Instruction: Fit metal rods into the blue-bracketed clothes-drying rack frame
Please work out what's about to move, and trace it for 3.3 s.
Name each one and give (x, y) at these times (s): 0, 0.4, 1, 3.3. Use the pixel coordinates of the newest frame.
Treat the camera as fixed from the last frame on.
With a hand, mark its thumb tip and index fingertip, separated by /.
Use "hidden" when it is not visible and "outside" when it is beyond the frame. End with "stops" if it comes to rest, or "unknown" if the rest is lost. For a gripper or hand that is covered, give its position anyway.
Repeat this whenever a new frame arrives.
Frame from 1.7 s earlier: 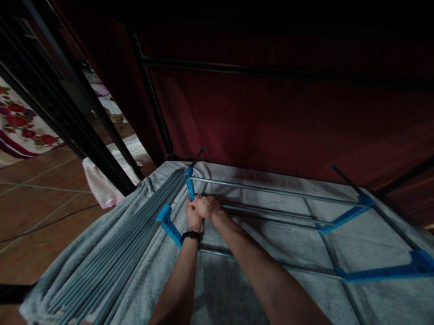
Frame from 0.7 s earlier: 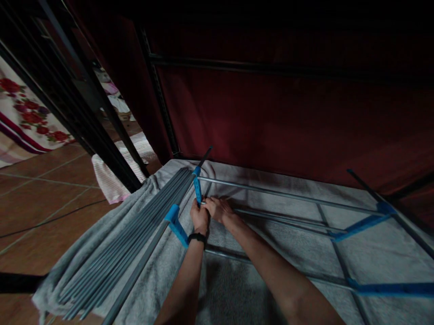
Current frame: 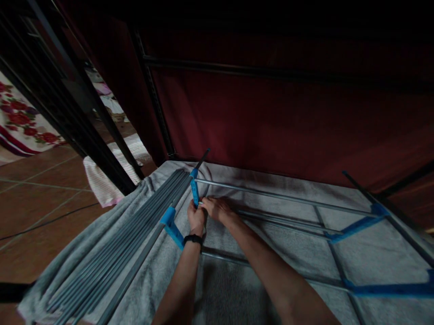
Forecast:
thin metal rod: (267, 215) (265, 214) (268, 217) (279, 225)
right hand: (202, 205)/(201, 206) (201, 205)/(200, 207) (203, 206)/(200, 205) (267, 232)/(262, 221)

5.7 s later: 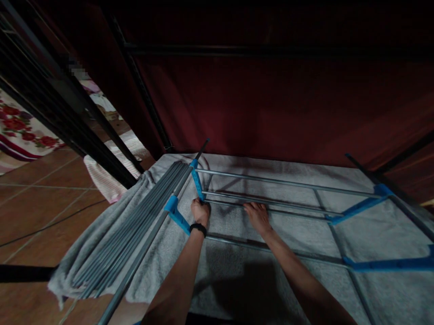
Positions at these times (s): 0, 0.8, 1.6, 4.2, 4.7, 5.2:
drying rack frame with blue brackets: (271, 224) (271, 224) (272, 225) hidden (258, 224) (262, 224)

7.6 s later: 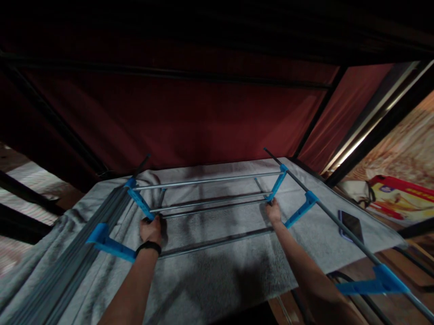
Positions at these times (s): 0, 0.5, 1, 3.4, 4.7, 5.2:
right hand: (267, 204)/(271, 197) (274, 197)/(274, 188) (273, 195)/(273, 191) (278, 193)/(278, 182) unknown

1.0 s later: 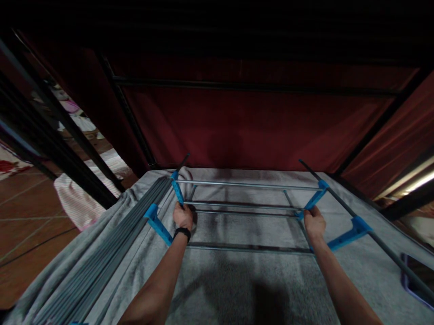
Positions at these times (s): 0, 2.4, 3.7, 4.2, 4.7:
left hand: (185, 205)/(186, 206) (187, 198)/(179, 188) (188, 203)/(187, 201) unknown
right hand: (307, 212)/(306, 207) (314, 211)/(314, 199) unknown

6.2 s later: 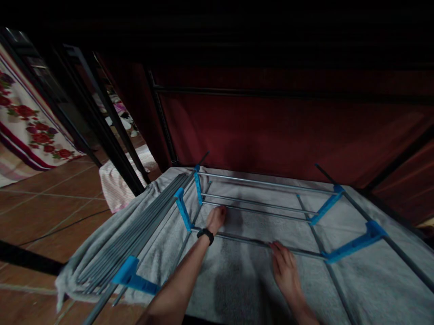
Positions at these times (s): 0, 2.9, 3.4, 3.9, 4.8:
thin metal rod: hidden hidden hidden (209, 166) (246, 196)
right hand: (273, 259)/(267, 246) (259, 268)/(252, 258) (261, 267)/(250, 256) (259, 266)/(250, 256) (254, 263)/(247, 252)

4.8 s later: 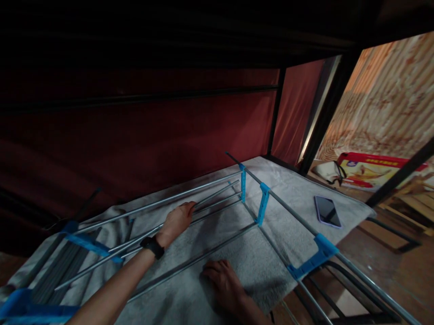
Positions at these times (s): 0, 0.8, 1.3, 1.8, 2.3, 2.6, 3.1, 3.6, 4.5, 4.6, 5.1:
thin metal rod: (173, 219) (176, 221) (175, 218) (175, 218) (174, 213) (174, 215) (174, 215) (183, 213) (198, 241) (199, 245) (195, 248)
left hand: (191, 209)/(196, 207) (194, 209)/(199, 205) (195, 207)/(199, 203) (198, 204)/(199, 206) (198, 204)/(200, 203) (197, 204)/(199, 204) (198, 204)/(199, 205) (188, 211)/(196, 203) (151, 268)/(153, 258) (145, 270)/(147, 262) (158, 267)/(165, 258)
right hand: (209, 281)/(199, 276) (210, 282)/(200, 277) (211, 281)/(200, 276) (235, 239)/(231, 224) (245, 191)/(244, 180) (245, 191)/(245, 180) (244, 191)/(244, 179) (231, 207)/(233, 192) (198, 232)/(184, 223) (193, 240)/(178, 236) (181, 258)/(181, 259)

